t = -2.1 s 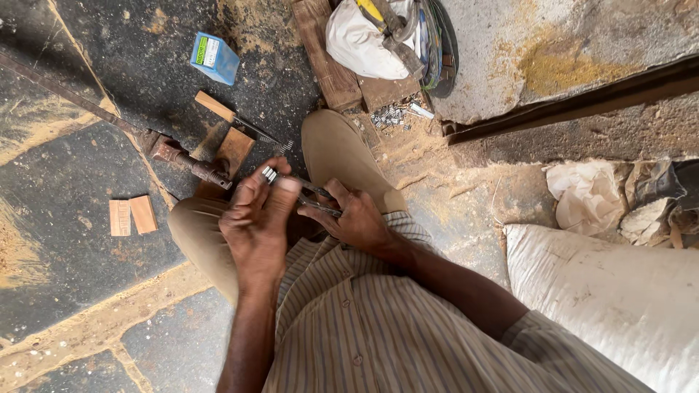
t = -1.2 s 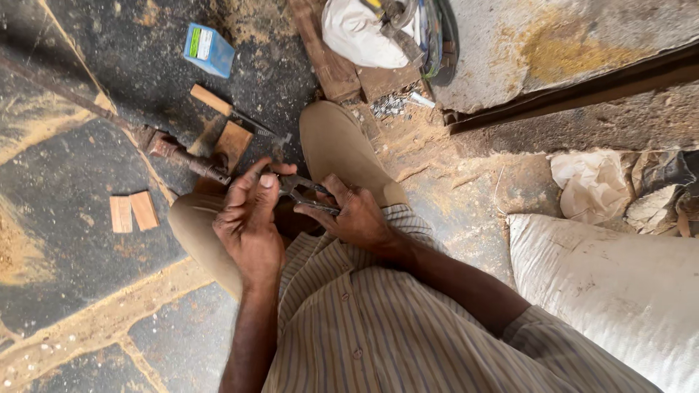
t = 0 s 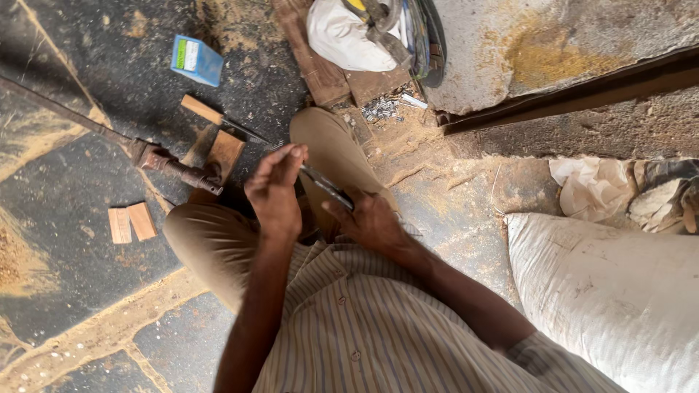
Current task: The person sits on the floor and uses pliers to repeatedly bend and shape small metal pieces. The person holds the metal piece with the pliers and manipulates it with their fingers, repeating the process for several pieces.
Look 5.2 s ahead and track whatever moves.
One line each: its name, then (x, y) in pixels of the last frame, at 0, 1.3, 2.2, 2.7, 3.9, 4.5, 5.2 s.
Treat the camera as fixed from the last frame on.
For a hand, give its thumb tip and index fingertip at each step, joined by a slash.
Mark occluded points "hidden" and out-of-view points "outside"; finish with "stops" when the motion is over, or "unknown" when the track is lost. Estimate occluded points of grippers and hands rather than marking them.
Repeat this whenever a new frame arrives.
dark metal pincer pliers: (325, 184) (394, 140) (420, 156) (391, 125) (348, 210) (338, 257) (337, 256)
small bunch of silver nails: hidden hidden hidden hidden (261, 259) (297, 254) (287, 261)
left hand: (291, 153)/(290, 146) (373, 111)/(379, 114) (277, 164)/(266, 159) (262, 138)/(272, 144) (244, 270)/(231, 241) (275, 266)/(279, 246) (266, 289)/(261, 275)
right hand: (329, 204)/(343, 200) (395, 149)/(388, 161) (421, 166)/(409, 168) (397, 150)/(389, 133) (381, 230)/(351, 224) (368, 264)/(337, 256) (377, 263)/(336, 256)

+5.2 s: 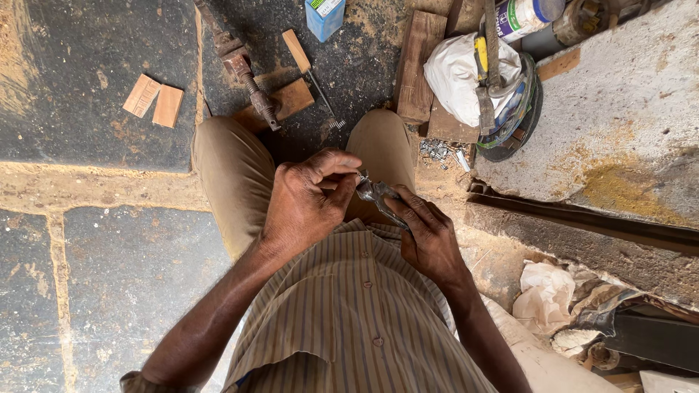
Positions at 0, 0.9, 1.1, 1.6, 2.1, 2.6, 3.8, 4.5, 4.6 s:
dark metal pincer pliers: (386, 202) (384, 207) (378, 199) (366, 198) (368, 195) (368, 194) (392, 206) (407, 207) (404, 203)
small bunch of silver nails: (362, 175) (357, 172) (358, 160) (358, 161) (357, 163) (357, 164) (392, 178) hidden hidden
left hand: (353, 179)/(357, 164) (378, 197)/(372, 162) (380, 185)/(373, 154) (376, 168)/(371, 151) (357, 163)/(361, 150) (360, 149)/(362, 150) (401, 163)/(405, 156) (433, 187)/(439, 170) (419, 187)/(430, 176)
right hand: (411, 226)/(390, 199) (406, 221)/(399, 202) (379, 209)/(379, 204) (353, 218)/(370, 214) (354, 209)/(375, 203) (356, 211)/(377, 208) (373, 217)/(390, 215) (379, 222)/(394, 200) (376, 218)/(388, 201)

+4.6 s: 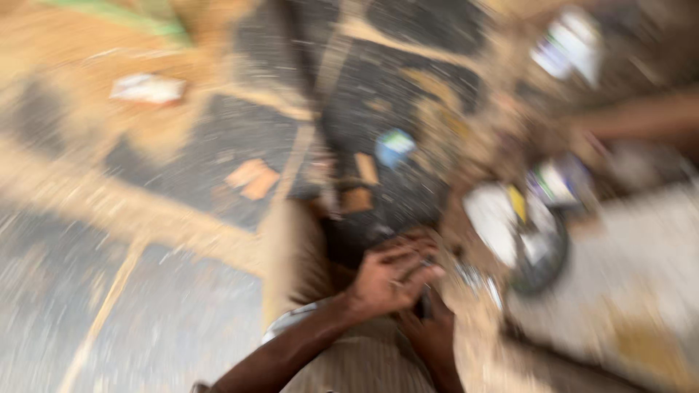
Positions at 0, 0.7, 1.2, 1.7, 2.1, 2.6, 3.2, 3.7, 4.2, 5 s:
dark metal pincer pliers: (426, 298) (406, 249) (363, 264) (393, 290) (452, 297) (445, 326) (445, 320) (452, 268) (435, 284) (429, 290)
small bunch of silver nails: hidden hidden hidden hidden hidden hidden hidden (411, 233) (400, 262) (393, 266)
left hand: (436, 272)/(445, 264) (404, 224)/(404, 225) (358, 231)/(363, 228) (391, 251)/(399, 257) (446, 252)/(443, 254) (362, 212)/(361, 209) (366, 218)/(366, 215) (399, 233)/(411, 218) (391, 263)/(411, 232) (380, 269)/(404, 245)
right hand: (398, 304)/(412, 293) (352, 304)/(352, 295) (323, 284)/(323, 283) (392, 311)/(382, 312) (452, 301)/(437, 295) (438, 330)/(451, 335) (438, 335)/(438, 352) (455, 289)/(468, 267) (447, 311)/(457, 289) (440, 314)/(445, 294)

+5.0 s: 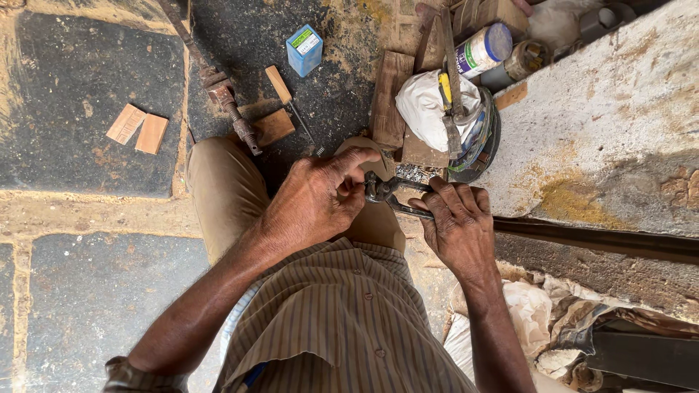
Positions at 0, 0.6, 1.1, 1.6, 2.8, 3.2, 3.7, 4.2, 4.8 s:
dark metal pincer pliers: (404, 196) (402, 199) (394, 207) (387, 218) (371, 222) stops
small bunch of silver nails: (364, 183) (364, 184) (365, 192) (365, 198) hidden hidden hidden hidden (362, 196)
left hand: (354, 191)/(376, 154) (355, 191)/(370, 157) (361, 194)/(362, 178) (356, 198)/(362, 192) (380, 199)/(373, 177) (367, 193)/(371, 182) (369, 183)/(372, 181) (382, 194)/(375, 174) (366, 180)/(369, 183)
right hand: (420, 217)/(423, 196) (411, 209)/(419, 199) (400, 220)/(405, 197) (386, 227)/(396, 213) (361, 224)/(363, 223) (367, 221)/(376, 228) (366, 223)/(374, 233) (366, 222)/(367, 226) (368, 224)/(377, 235)

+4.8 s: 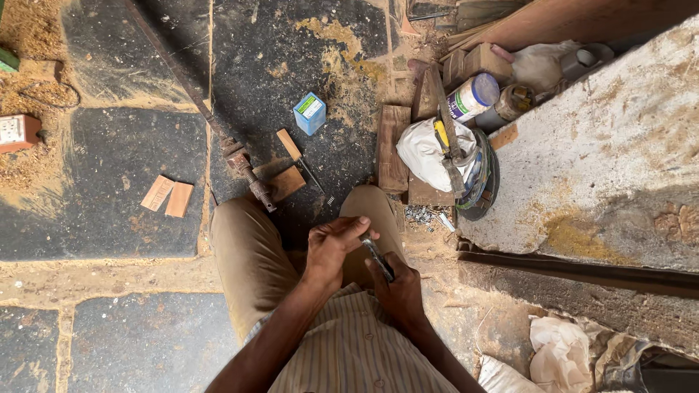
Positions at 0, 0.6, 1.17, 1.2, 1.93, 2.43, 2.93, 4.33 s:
dark metal pincer pliers: (379, 260) (380, 255) (379, 253) (379, 253) (361, 266) (368, 251) hidden (407, 306)
small bunch of silver nails: (364, 237) (369, 234) (364, 221) (363, 223) (340, 241) hidden hidden hidden
left hand: (365, 221)/(368, 224) (368, 218)/(371, 221) (382, 231)/(374, 215) (382, 230)/(375, 216) (347, 227)/(357, 230) (370, 219)/(370, 208) unknown
right hand: (372, 263)/(382, 273) (369, 262)/(380, 275) (371, 254)/(374, 262) (372, 254)/(375, 263) (361, 270)/(363, 263) (359, 258)/(361, 261) (354, 262)/(345, 267) (401, 318)/(399, 324)

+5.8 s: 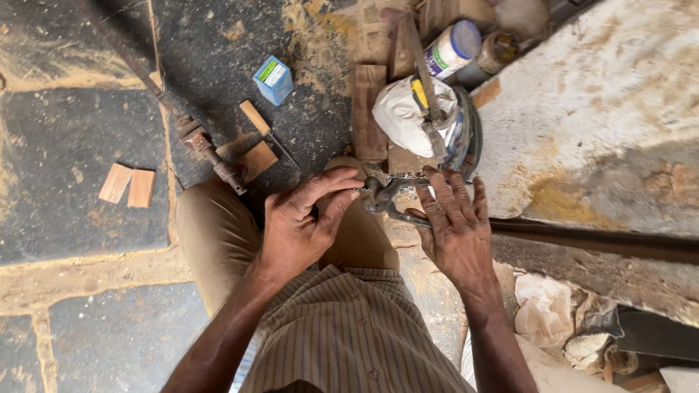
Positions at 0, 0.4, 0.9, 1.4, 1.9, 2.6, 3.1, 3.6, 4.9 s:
dark metal pincer pliers: (404, 200) (402, 217) (400, 224) (400, 226) (400, 224) (396, 224) (399, 227) (381, 249) (388, 232)
small bunch of silver nails: (364, 189) (359, 210) (357, 217) (358, 220) (357, 218) (354, 217) (364, 213) (365, 234) hidden
left hand: (352, 194)/(353, 176) (347, 220)/(345, 194) (342, 230)/(344, 201) (342, 231)/(342, 208) (340, 229)/(340, 210) (339, 228)/(340, 212) (341, 231)/(348, 211) (357, 226)/(368, 214) (371, 220)/(366, 203)
right hand: (417, 221)/(420, 187) (413, 235)/(420, 203) (411, 239)/(417, 214) (410, 240)/(417, 218) (410, 237)/(415, 216) (407, 235)/(413, 221) (401, 236)/(412, 221) (368, 251)/(385, 258) (371, 245)/(373, 242)

